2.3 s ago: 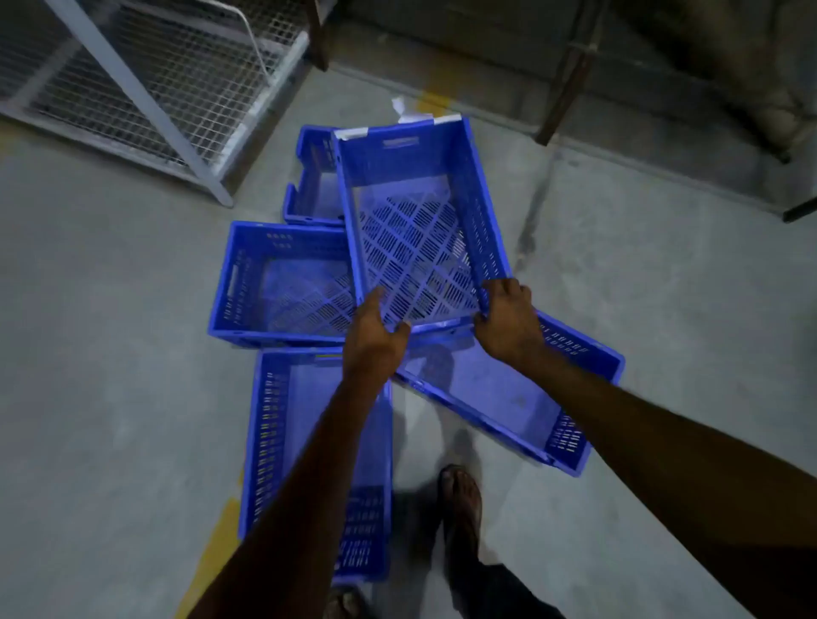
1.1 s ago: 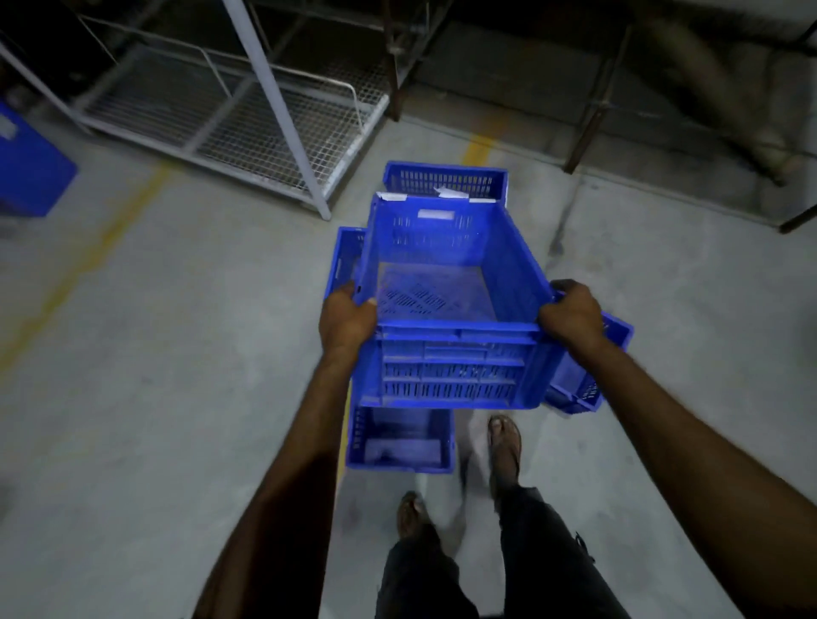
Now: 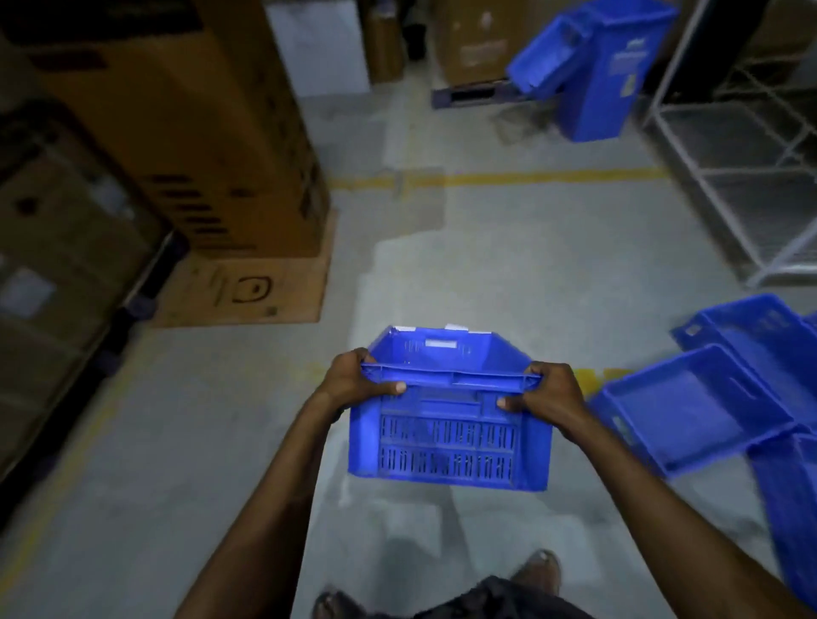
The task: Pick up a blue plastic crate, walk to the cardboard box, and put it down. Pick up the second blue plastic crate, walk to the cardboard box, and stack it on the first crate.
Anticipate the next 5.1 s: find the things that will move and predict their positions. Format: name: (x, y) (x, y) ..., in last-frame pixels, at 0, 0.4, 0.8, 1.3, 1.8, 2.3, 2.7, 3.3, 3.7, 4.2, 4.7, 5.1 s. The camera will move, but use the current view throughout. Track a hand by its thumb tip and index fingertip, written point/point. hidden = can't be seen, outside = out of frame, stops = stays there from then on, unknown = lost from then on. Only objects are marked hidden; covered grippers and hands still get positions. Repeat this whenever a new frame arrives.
blue crate with lattice bottom and white tape: (449, 408) (144, 500) (26, 461) (10, 415) outside (20, 493) (94, 466) (101, 461) (69, 474) (49, 463) stops
left hand: (395, 398)/(364, 380) (44, 459)/(54, 496) outside outside outside outside (56, 480)/(62, 470) (64, 478)/(62, 464) (45, 491)/(38, 473) outside outside outside
right hand: (492, 408)/(517, 399) (214, 475)/(244, 452) (98, 415)/(99, 410) (103, 390)/(102, 391) outside (51, 508)/(85, 485) (128, 484)/(140, 466) (126, 479)/(143, 464) (96, 496)/(111, 481) outside outside outside

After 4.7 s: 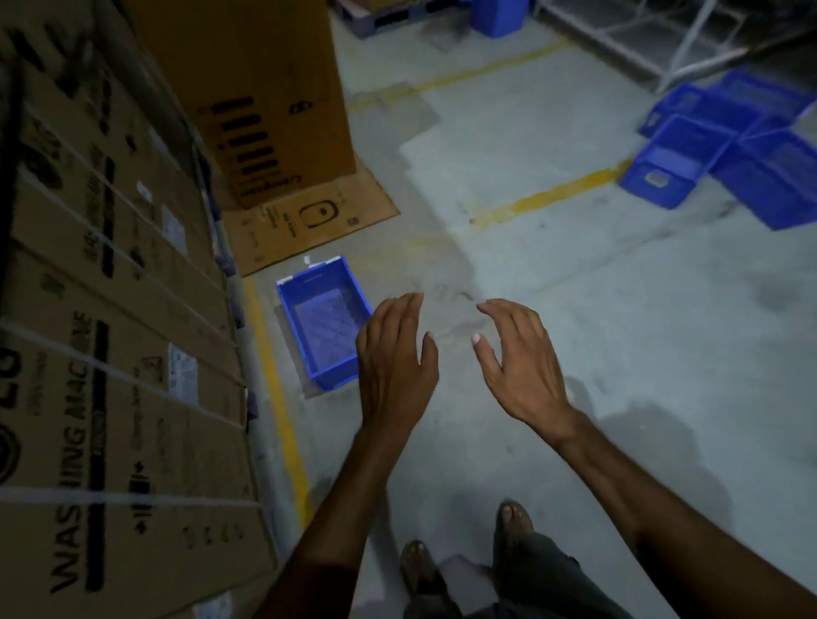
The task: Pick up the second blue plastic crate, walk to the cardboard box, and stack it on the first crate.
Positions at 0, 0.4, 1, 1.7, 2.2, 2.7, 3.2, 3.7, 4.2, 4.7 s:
blue crate with barcode label: (674, 160) (674, 160) (674, 160) (674, 160) (674, 160) (674, 160) (674, 161) (670, 169) (692, 121) (723, 28)
left hand: (426, 338)/(414, 296) (664, 322)/(652, 291) outside outside (816, 12)/(811, 4) (711, 80)/(712, 79) (656, 149)/(652, 143) (651, 142)/(645, 142) (679, 69)/(676, 69) outside
right hand: (481, 335)/(485, 307) (697, 333)/(700, 308) outside outside outside (750, 91)/(750, 90) (686, 167)/(693, 166) (699, 164)/(697, 161) (759, 63)/(756, 64) outside

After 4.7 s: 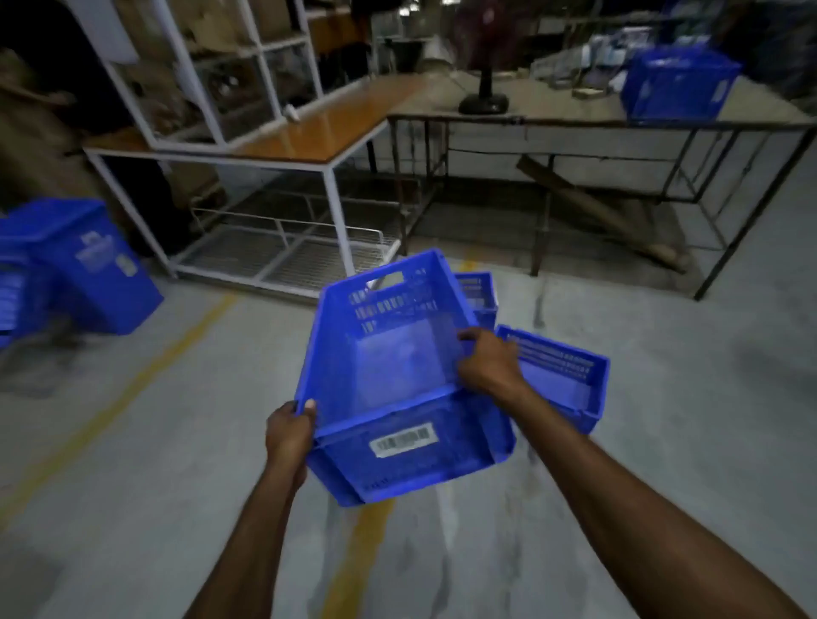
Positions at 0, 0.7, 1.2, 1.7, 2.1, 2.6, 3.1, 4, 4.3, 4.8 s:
blue crate with barcode label: (398, 380) outside outside hidden hidden hidden hidden hidden hidden hidden
left hand: (314, 403)/(316, 412) outside unknown
right hand: (473, 366)/(463, 339) outside unknown

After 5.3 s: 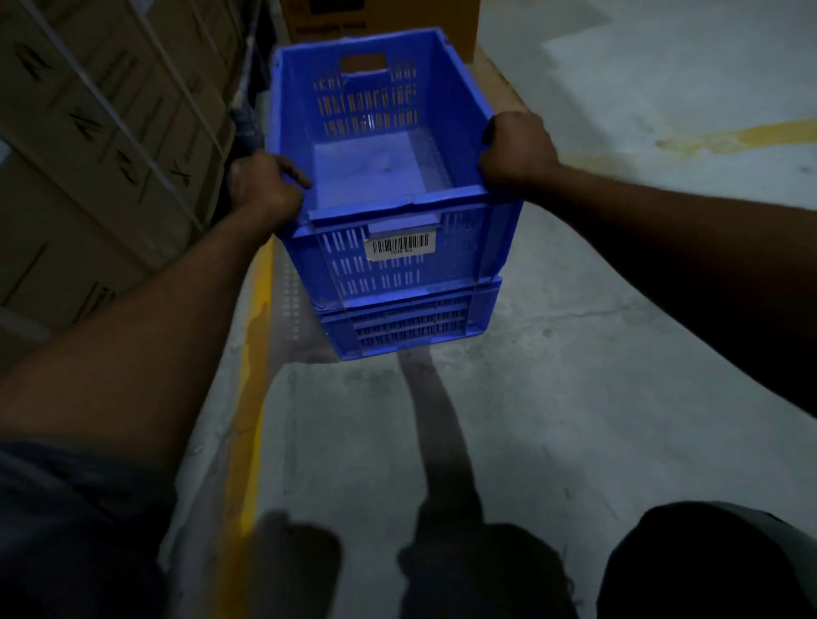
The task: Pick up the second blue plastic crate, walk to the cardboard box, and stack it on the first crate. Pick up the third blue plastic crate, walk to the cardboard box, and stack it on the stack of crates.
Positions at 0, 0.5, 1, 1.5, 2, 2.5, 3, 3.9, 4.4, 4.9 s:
blue crate with barcode label: (392, 174) (394, 182) (376, 181) stops
left hand: (285, 197)/(307, 191) (317, 177)/(328, 179) outside unknown
right hand: (492, 157)/(494, 139) (453, 187)/(444, 183) outside unknown

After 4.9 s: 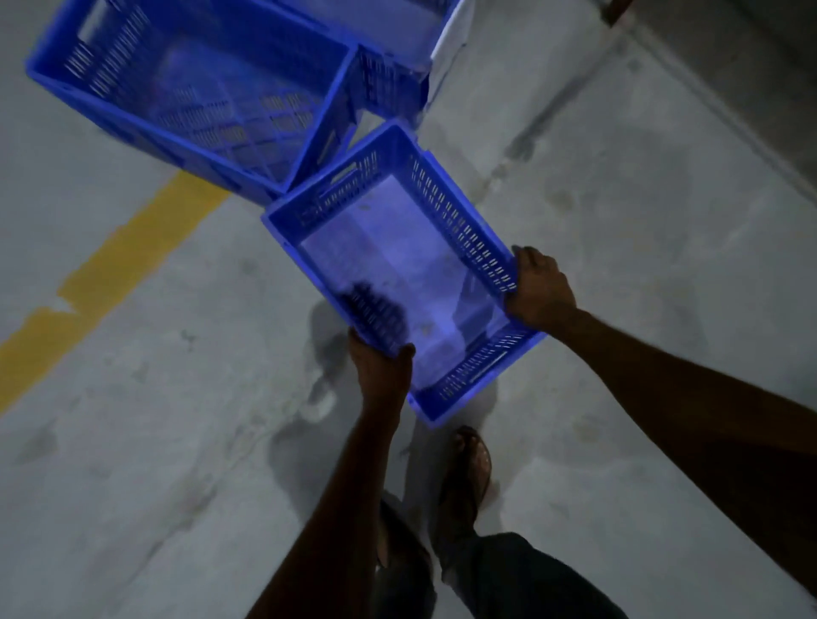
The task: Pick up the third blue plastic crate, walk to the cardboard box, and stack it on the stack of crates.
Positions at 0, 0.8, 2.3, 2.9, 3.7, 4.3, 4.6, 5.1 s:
blue crate with slotted sides and solid bottom: (406, 272) (454, 352) hidden hidden hidden hidden hidden hidden
left hand: (414, 353)/(372, 342) (214, 363)/(219, 352) unknown
right hand: (507, 299)/(520, 252) (641, 274)/(652, 274) unknown

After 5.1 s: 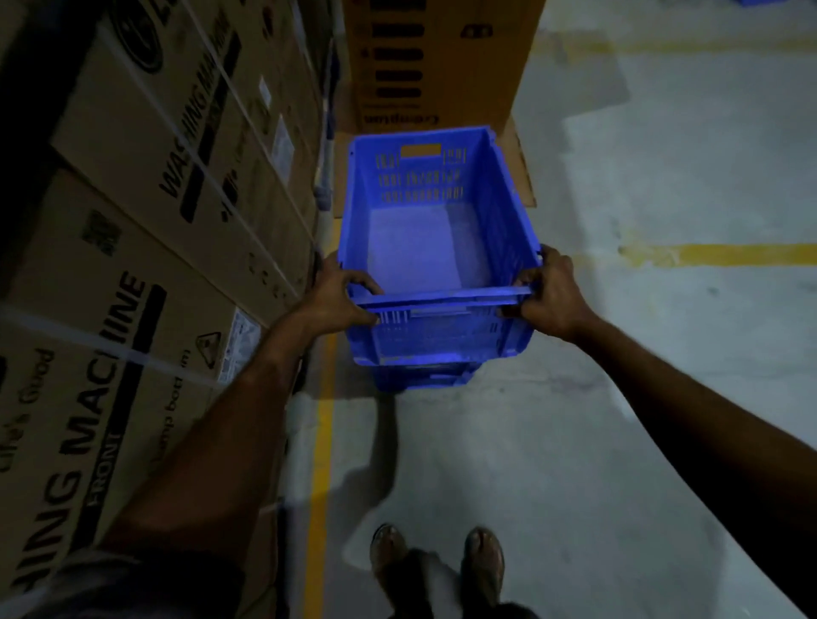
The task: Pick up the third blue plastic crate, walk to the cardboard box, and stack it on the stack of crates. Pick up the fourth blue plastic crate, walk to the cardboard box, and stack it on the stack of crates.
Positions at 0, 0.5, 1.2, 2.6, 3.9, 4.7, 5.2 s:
blue crate with slotted sides and solid bottom: (434, 249) (425, 258) (424, 285) (423, 295) (374, 255) (374, 255) hidden
left hand: (379, 327)/(376, 299) (377, 319)/(380, 304) (386, 346)/(383, 340) (385, 351)/(378, 343) outside outside outside
right hand: (499, 318)/(515, 271) (475, 317)/(486, 309) (478, 345)/(485, 334) (473, 347)/(483, 338) outside outside outside

